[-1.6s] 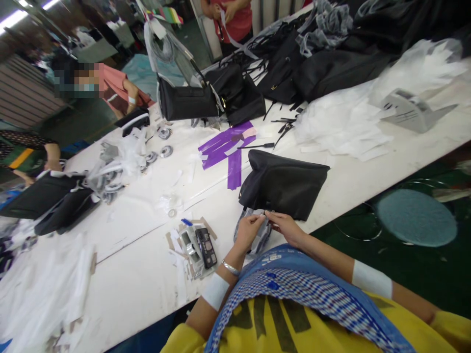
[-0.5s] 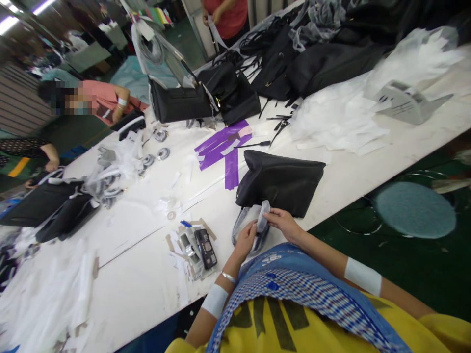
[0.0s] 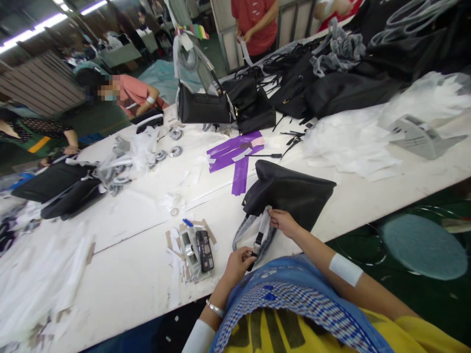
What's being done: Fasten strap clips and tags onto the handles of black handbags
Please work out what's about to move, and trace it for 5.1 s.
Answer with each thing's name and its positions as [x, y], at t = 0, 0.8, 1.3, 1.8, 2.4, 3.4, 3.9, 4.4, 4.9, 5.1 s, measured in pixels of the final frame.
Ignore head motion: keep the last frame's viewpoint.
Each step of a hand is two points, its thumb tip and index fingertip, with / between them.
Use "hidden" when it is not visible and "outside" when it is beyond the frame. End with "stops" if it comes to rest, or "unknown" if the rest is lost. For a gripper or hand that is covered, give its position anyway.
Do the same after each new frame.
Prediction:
black handbag with wrapped handles: [287, 196] [283, 196] [289, 196] [305, 192] [305, 185] [290, 209] [285, 223] [281, 220] [281, 217] [279, 213]
left hand: [255, 260]/[256, 255] [251, 205]/[252, 216] [247, 179]/[244, 190] [257, 170]/[255, 168] [283, 209]/[282, 210] [304, 214]/[297, 204] [268, 247]/[255, 242] [268, 228]/[265, 216] [263, 228]/[263, 217] [254, 217]/[255, 209]
right hand: [267, 209]/[268, 213] [314, 186]/[319, 178] [316, 197]/[325, 201] [332, 187]/[338, 197] [333, 182]/[331, 190] [320, 186]/[312, 188] [303, 201]/[301, 207] [293, 178]/[291, 185] [270, 158]/[271, 156] [272, 157]/[272, 156]

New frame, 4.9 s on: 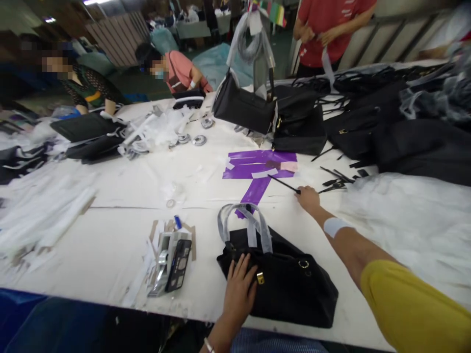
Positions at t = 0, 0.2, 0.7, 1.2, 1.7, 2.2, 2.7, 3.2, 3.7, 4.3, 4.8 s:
black handbag with wrapped handles: [280, 279] [279, 280] [280, 292] [273, 297] [272, 295] [262, 287] [258, 285] [275, 317] [275, 319] [272, 319] [269, 319]
thin black strap: [288, 186] [295, 186] [317, 241] [283, 282] hidden hidden hidden [245, 291] [248, 286] [252, 278] [255, 272]
left hand: [251, 280]/[257, 266] [246, 265]/[251, 254] [265, 257]/[268, 259] [262, 265]/[271, 263] [240, 283]/[245, 278] [239, 299]/[242, 283] [242, 292]/[247, 292] [243, 288]/[243, 272] [246, 286]/[248, 280] [249, 279]/[251, 275] [249, 268]/[255, 259]
right hand: [295, 193]/[297, 190] [298, 194]/[299, 192] [330, 248]/[325, 249] [284, 281]/[278, 276] [275, 311]/[261, 288] [248, 296]/[242, 278] [252, 286]/[250, 276] [248, 295]/[248, 286] [252, 284]/[252, 277] [255, 274]/[255, 269] [266, 273]/[262, 259]

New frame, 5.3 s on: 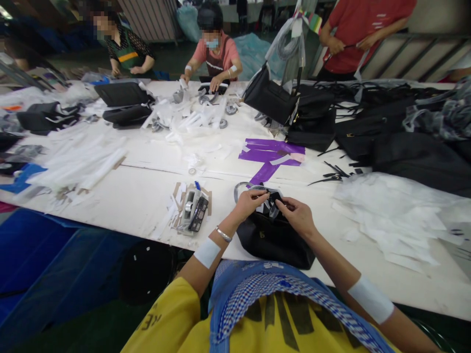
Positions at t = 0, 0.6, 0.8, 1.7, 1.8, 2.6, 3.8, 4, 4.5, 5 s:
thin black strap: [274, 198] [273, 203] [274, 207] [271, 211] [271, 212] [270, 207] [273, 203] [272, 203] [274, 203] [273, 206]
left hand: [270, 196]/[270, 194] [271, 201]/[275, 200] [273, 207]/[274, 204] [270, 209]/[268, 210] [270, 209]/[268, 211] [267, 203]/[266, 198] [271, 205]/[271, 204] [271, 206]/[272, 204] [271, 204]/[266, 199] [270, 207]/[271, 205]
right hand: [278, 202]/[276, 201] [277, 208]/[273, 208] [276, 209]/[273, 212] [277, 211]/[276, 212] [277, 214]/[276, 215] [276, 211]/[273, 206] [278, 206]/[276, 205] [277, 206]/[276, 204] [278, 206]/[274, 203] [278, 209]/[273, 207]

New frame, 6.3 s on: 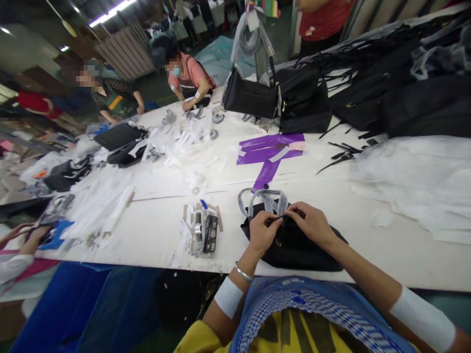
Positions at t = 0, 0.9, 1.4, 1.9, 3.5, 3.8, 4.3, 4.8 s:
black handbag with wrapped handles: [293, 242] [288, 240] [309, 235] [300, 236] hidden [319, 233] [313, 229] [304, 236]
thin black strap: [284, 218] [265, 220] [259, 227] [287, 226] hidden [302, 235] [306, 237] [299, 240]
white wrapping strip: hidden hidden hidden hidden hidden [365, 193] [332, 260] [320, 271]
left hand: [280, 219]/[279, 219] [243, 217]/[243, 218] [250, 232]/[247, 229] [278, 241]/[278, 240] unknown
right hand: [285, 212]/[285, 213] [296, 221]/[292, 218] [265, 235]/[260, 219] [296, 178]/[286, 188] [367, 192]/[363, 186] [365, 194]/[363, 194] [330, 253]/[330, 258] [302, 245]/[297, 245]

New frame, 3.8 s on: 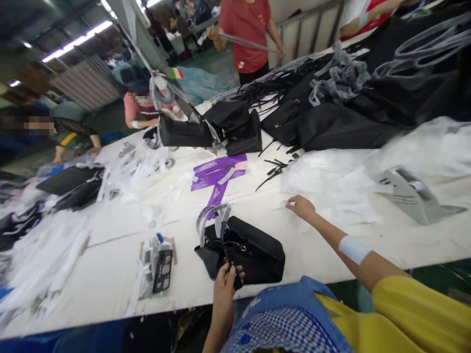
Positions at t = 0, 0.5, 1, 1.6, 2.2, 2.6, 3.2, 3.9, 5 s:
black handbag with wrapped handles: [243, 253] [232, 253] [227, 260] [220, 265] [219, 267] [221, 268] [222, 268] [221, 265] [220, 263]
thin black strap: [227, 259] [226, 262] [224, 265] [215, 272] [215, 269] [217, 271] [218, 272] [219, 272] [216, 267]
white wrapping strip: [288, 204] [246, 279] [237, 293] [215, 309] [211, 303] [214, 303] stops
left hand: [235, 265]/[234, 262] [232, 272]/[238, 268] [228, 281]/[233, 279] [210, 294]/[216, 282] [213, 296]/[217, 293] [214, 295]/[220, 289] [214, 291]/[220, 283] [217, 293]/[222, 278] [216, 279]/[224, 274]
right hand: [287, 205]/[288, 205] [243, 274]/[248, 278] [223, 271]/[226, 269] [214, 275]/[220, 273] [215, 271]/[220, 266] [215, 273]/[220, 269] [217, 274]/[222, 271] [218, 278]/[223, 272] [214, 275]/[222, 276]

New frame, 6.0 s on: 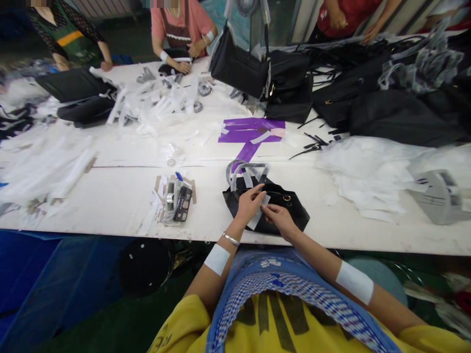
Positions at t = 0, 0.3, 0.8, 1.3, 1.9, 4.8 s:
left hand: [265, 193]/[265, 186] [266, 197]/[270, 197] [257, 203]/[259, 207] [254, 208]/[255, 206] [252, 214]/[255, 208] unknown
right hand: [262, 206]/[263, 214] [264, 206]/[264, 214] [262, 205]/[261, 213] [258, 202]/[258, 209] [260, 201]/[256, 208] [451, 203]/[442, 206]

